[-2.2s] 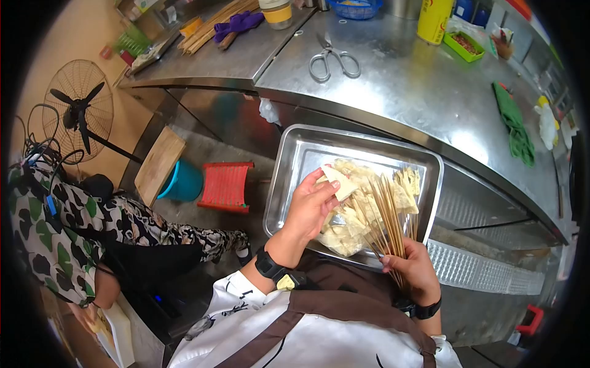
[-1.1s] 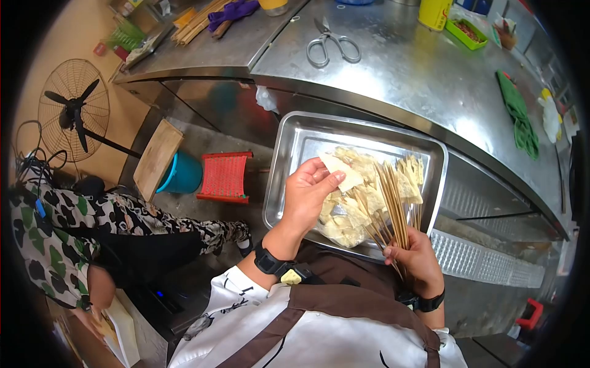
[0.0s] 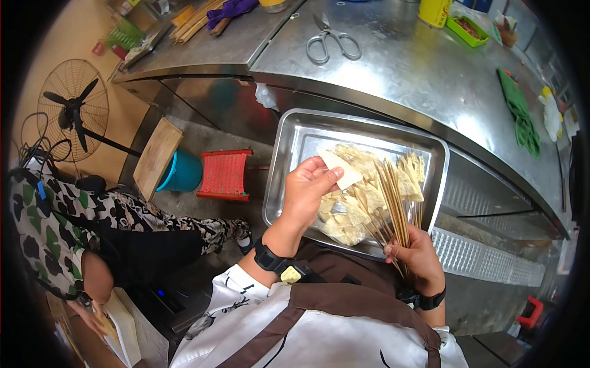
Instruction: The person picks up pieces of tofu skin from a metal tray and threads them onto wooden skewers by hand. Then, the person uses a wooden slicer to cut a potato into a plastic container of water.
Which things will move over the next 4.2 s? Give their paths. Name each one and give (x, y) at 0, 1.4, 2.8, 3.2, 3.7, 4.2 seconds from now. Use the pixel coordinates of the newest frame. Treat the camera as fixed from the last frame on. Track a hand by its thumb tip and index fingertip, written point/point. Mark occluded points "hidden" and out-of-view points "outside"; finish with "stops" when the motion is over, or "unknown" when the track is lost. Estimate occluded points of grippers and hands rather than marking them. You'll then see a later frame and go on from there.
triangular tofu skin piece: (342, 171) (353, 185) (362, 200) (367, 199) (370, 202) (373, 209)
left hand: (338, 169)/(337, 160) (343, 168)/(352, 166) (357, 187)/(365, 187) (362, 186)/(370, 191) (365, 190)/(374, 193) (369, 197)/(377, 199)

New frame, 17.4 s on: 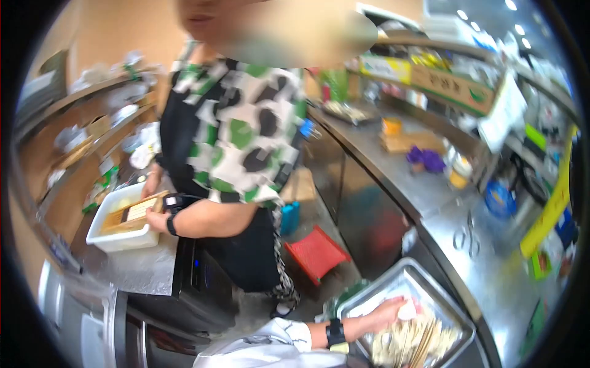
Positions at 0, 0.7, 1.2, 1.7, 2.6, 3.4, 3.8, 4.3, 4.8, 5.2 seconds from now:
triangular tofu skin piece: (407, 310) (406, 310) (408, 310) (411, 311) (411, 319) (411, 321) (409, 327) (410, 331) (410, 336) (409, 340)
left hand: (407, 298)/(416, 301) (411, 303)/(416, 300) (413, 304)/(419, 299) (416, 310)/(421, 302) (416, 320)/(422, 311) (412, 307)/(419, 312) (411, 314)/(418, 319) (413, 317)/(418, 323) (412, 322)/(417, 328) (412, 325)/(417, 332)

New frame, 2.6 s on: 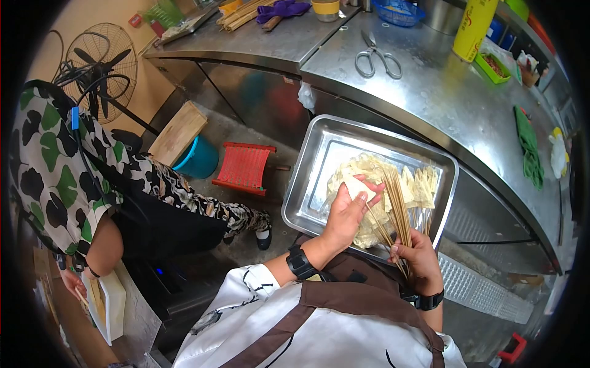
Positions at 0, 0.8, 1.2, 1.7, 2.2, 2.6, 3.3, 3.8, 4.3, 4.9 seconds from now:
bundle of wooden skewers: (400, 220) (399, 220) (399, 222) (400, 222) (400, 223) (400, 225) (415, 223) (415, 229) (439, 224) (462, 233)
triangular tofu skin piece: (360, 190) (361, 193) (364, 200) (370, 205) (372, 210) (375, 216) (382, 203) (362, 213) (391, 202) hidden
bunch of skewered tofu skin: hidden hidden hidden hidden hidden hidden (390, 207) (390, 207) (415, 203) (427, 205)
left hand: (365, 193)/(365, 177) (348, 179)/(361, 180) (353, 188)/(366, 189) (357, 191)/(371, 193) (361, 196)/(373, 199) (364, 201)/(377, 204) (375, 193)/(376, 189) (348, 208)/(349, 215) (393, 255)/(406, 240) (414, 253)/(433, 234)
right hand: (394, 247)/(396, 243) (392, 247)/(395, 243) (393, 249)/(396, 245) (394, 247)/(397, 242) (393, 249)/(396, 243) (394, 249)/(396, 245) (409, 249)/(408, 245) (409, 257)/(407, 256) (432, 248)/(429, 252) (448, 259)/(443, 258)

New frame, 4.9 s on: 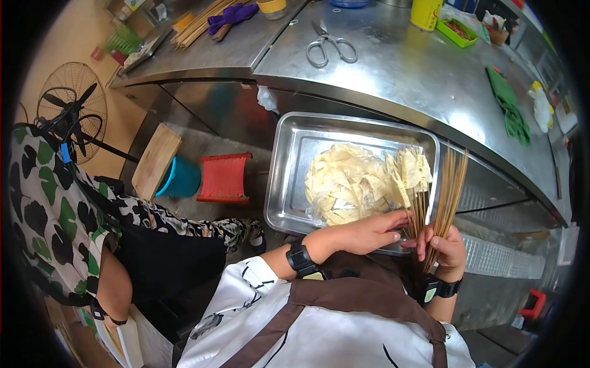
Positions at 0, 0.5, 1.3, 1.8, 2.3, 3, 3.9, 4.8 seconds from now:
bundle of wooden skewers: (445, 210) (418, 219) (421, 210) (421, 207) (421, 207) (416, 205) (413, 199) (392, 205)
bunch of skewered tofu skin: (403, 187) (386, 194) (394, 180) (394, 180) (394, 180) (394, 180) (394, 180) hidden
clear plastic bag of tofu skin: (347, 185) (347, 185) (351, 190) (347, 189) (342, 182) (345, 189) (326, 185) (336, 175)
left hand: (398, 238)/(415, 214) (379, 229)/(386, 231) (369, 208)/(367, 206) (370, 202)/(363, 204) (324, 178)/(323, 181) (351, 176)/(342, 175) (360, 171)/(366, 177) (310, 196)/(311, 183)
right hand: (435, 239)/(429, 238) (411, 252)/(405, 249) (413, 237)/(411, 235) (412, 236)/(410, 232) (415, 234)/(411, 231) (409, 233)/(406, 230) (407, 225)/(401, 218) (396, 229)/(393, 216)

